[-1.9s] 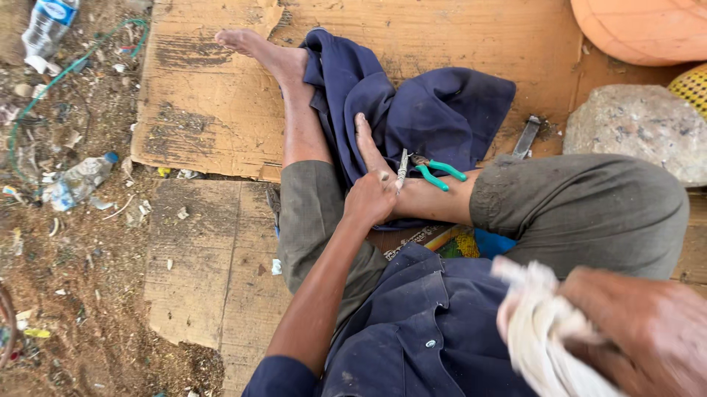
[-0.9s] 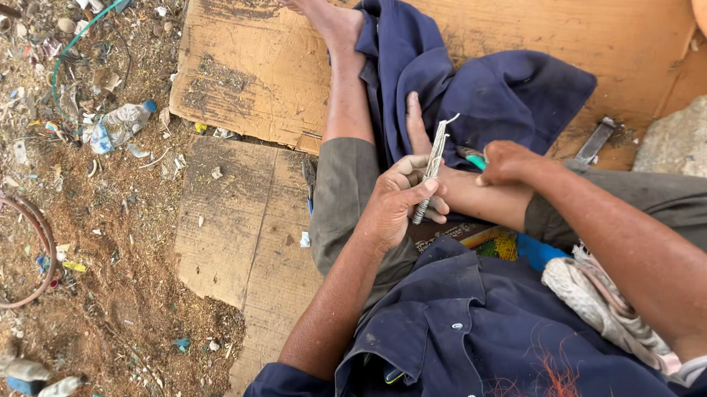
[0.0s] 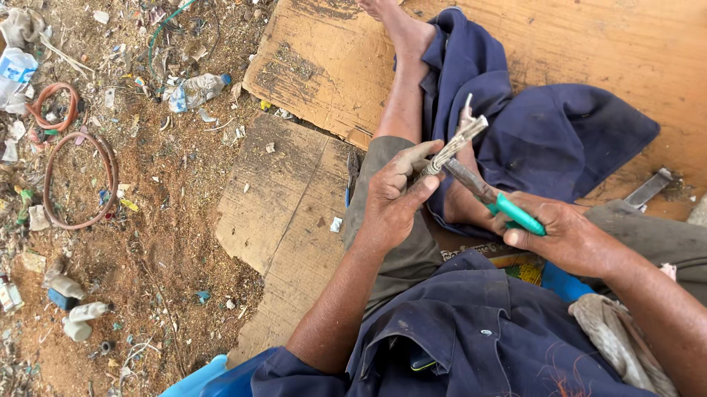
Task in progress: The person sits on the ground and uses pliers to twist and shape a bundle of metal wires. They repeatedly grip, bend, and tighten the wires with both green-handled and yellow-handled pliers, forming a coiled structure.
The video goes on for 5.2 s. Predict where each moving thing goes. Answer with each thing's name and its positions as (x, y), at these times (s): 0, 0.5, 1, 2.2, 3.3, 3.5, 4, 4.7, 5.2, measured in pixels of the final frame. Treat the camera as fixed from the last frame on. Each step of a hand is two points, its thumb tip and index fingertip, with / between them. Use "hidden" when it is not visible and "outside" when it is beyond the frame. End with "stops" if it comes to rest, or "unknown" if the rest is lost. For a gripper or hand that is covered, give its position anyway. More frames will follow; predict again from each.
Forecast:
bundle of metal wires: (451, 149) (440, 163) (437, 155) (445, 179) (435, 182) (436, 182) (444, 183) (479, 173) (470, 187)
green-handled pliers: (496, 201) (498, 201) (494, 199) (518, 178) (524, 184) stops
yellow-handled pliers: hidden hidden hidden hidden outside outside outside outside (582, 250)
left hand: (436, 179)/(436, 144) (437, 187)/(424, 142) (436, 182)/(435, 152) (442, 189)/(447, 180) (430, 187)/(438, 182) (431, 186)/(438, 180) (441, 189)/(446, 182) (468, 188)/(479, 179) (447, 207)/(476, 185)
right hand: (504, 237)/(497, 224) (504, 236)/(499, 219) (500, 233)/(495, 215) (512, 201)/(539, 183) outside outside outside outside (629, 315)/(598, 332)

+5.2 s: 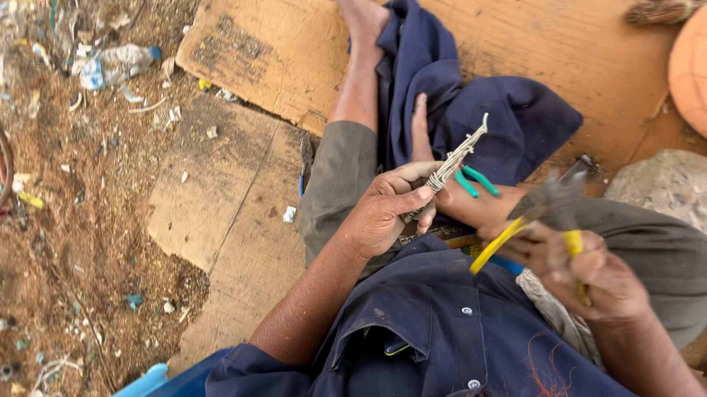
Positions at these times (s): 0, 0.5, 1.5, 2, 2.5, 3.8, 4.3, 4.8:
bundle of metal wires: (449, 168) (425, 162) (437, 162) (440, 160) (436, 153) (398, 177) (416, 174) (424, 174)
yellow-handled pliers: (547, 221) (480, 210) (470, 207) (475, 205) (477, 198) (489, 129) (483, 129) (483, 129)
left hand: (430, 187)/(452, 167) (408, 183)/(426, 161) (424, 197)/(429, 162) (433, 196)/(431, 162) (426, 187)/(426, 156) (392, 187)/(401, 182) (410, 184)/(420, 172) (417, 185)/(432, 174)
right hand: (590, 271)/(564, 290) (465, 252)/(478, 212) (463, 232)/(482, 183) (470, 230)/(493, 184) (484, 218)/(496, 188) (472, 144)/(500, 119) (470, 173)/(470, 169) unknown

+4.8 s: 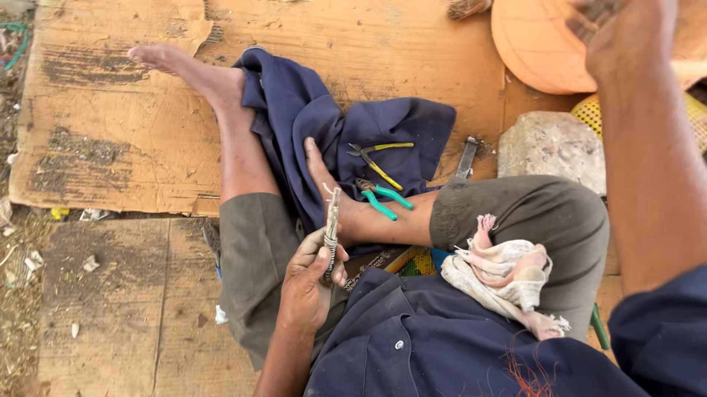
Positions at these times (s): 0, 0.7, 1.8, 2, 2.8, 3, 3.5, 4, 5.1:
bundle of metal wires: (331, 229) (338, 223) (278, 209) (274, 206) (283, 203) (286, 203) (295, 207) (298, 221) (302, 241)
green-handled pliers: (377, 195) (383, 198) (360, 198) (345, 229) (342, 235) (342, 239) (346, 233) (349, 238) (378, 247)
left hand: (328, 245)/(340, 224) (331, 244)/(343, 226) (279, 240)/(276, 212) (274, 237)/(269, 210) (279, 234)/(278, 213) (280, 234)/(280, 217) (276, 227)/(280, 211) (281, 249)/(300, 259) (292, 268)/(301, 286)

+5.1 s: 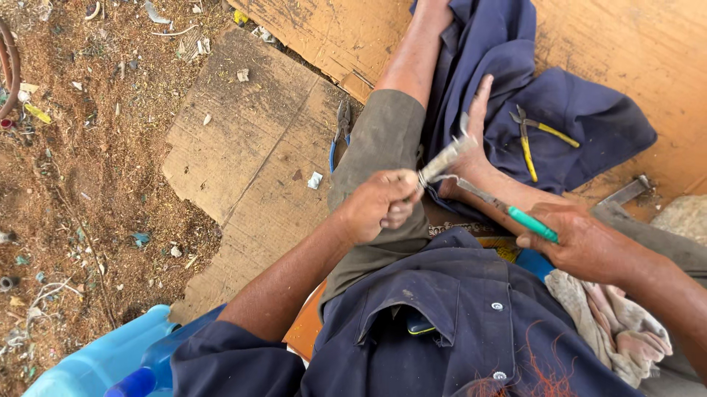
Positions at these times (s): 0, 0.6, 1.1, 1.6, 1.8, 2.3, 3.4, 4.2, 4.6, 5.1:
bundle of metal wires: (441, 162) (443, 174) (447, 160) (479, 180) (487, 183) (480, 172) (473, 190) (488, 196) (462, 187) (487, 178)
green-handled pliers: (510, 211) (512, 185) (538, 166) (553, 157) (535, 169) (530, 168) (535, 153) (569, 147) outside (688, 154)
left hand: (417, 180)/(412, 201) (424, 178)/(421, 198) (408, 176)/(410, 202) (444, 187)/(443, 214) (453, 191)/(451, 217) (457, 186)/(452, 186) (460, 214)/(475, 219) (464, 203)/(467, 229) (448, 209)/(457, 207) (468, 198)/(482, 198)
right hand: (519, 238)/(529, 228) (577, 216)/(569, 193) (556, 198)/(557, 186) (542, 201)/(516, 185) (524, 210)/(506, 210) (505, 207)/(502, 215) (519, 195)/(514, 196) (540, 173)/(536, 175) outside (607, 147)/(620, 144)

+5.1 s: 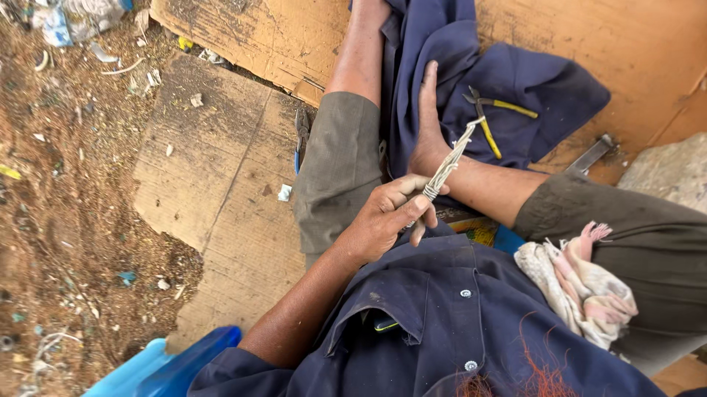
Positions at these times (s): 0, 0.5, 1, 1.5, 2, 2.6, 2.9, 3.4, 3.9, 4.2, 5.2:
bundle of metal wires: (443, 172) (444, 167) (444, 168) (439, 165) (435, 159) (428, 157) (436, 158) (439, 155) (444, 159) (444, 158) (417, 151)
green-handled pliers: (634, 119) (475, 138) (477, 148) stops
yellow-handled pliers: (489, 110) (489, 110) (508, 106) (497, 108) (523, 110) (484, 204) (478, 199) (475, 195) (474, 199) (474, 203) (506, 123)
left hand: (426, 196)/(443, 191) (430, 196)/(446, 187) (435, 196)/(445, 184) (432, 194)/(440, 179) (423, 187)/(440, 172) (415, 180)/(433, 167) (424, 188)/(432, 167) (431, 195)/(432, 168) (434, 199)/(435, 168) (429, 192)/(434, 169) (404, 168)/(418, 162)
right hand: (569, 115)/(583, 110) (465, 166)/(487, 155) (501, 142)/(515, 131) (502, 143)/(508, 125) (536, 126)/(525, 122) (479, 241)/(465, 222) (470, 227)/(479, 194) (469, 225)/(485, 190) (479, 222)/(491, 200) (475, 223)/(482, 203) (496, 145)/(523, 118)

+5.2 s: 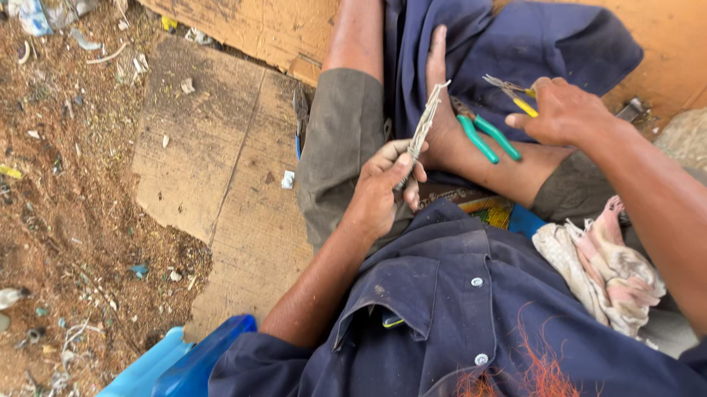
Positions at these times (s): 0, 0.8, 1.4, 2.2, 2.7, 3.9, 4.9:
bundle of metal wires: (421, 135) (415, 126) (388, 94) (398, 92) (400, 79) (401, 78) (414, 72)
green-handled pliers: (477, 128) (481, 97) (459, 142) (458, 144) (452, 139) (446, 144) (451, 146)
left hand: (407, 154)/(423, 146) (411, 156)/(420, 129) (395, 137)/(389, 100) (404, 134)/(399, 101) (400, 116)/(397, 103) (388, 106)/(399, 126) (401, 111)/(397, 109)
right hand: (508, 121)/(537, 89) (490, 126)/(496, 124) (462, 188)/(453, 162) (455, 187)/(454, 168) (451, 181)/(450, 157) (452, 174)/(456, 158) (457, 180)/(462, 177)

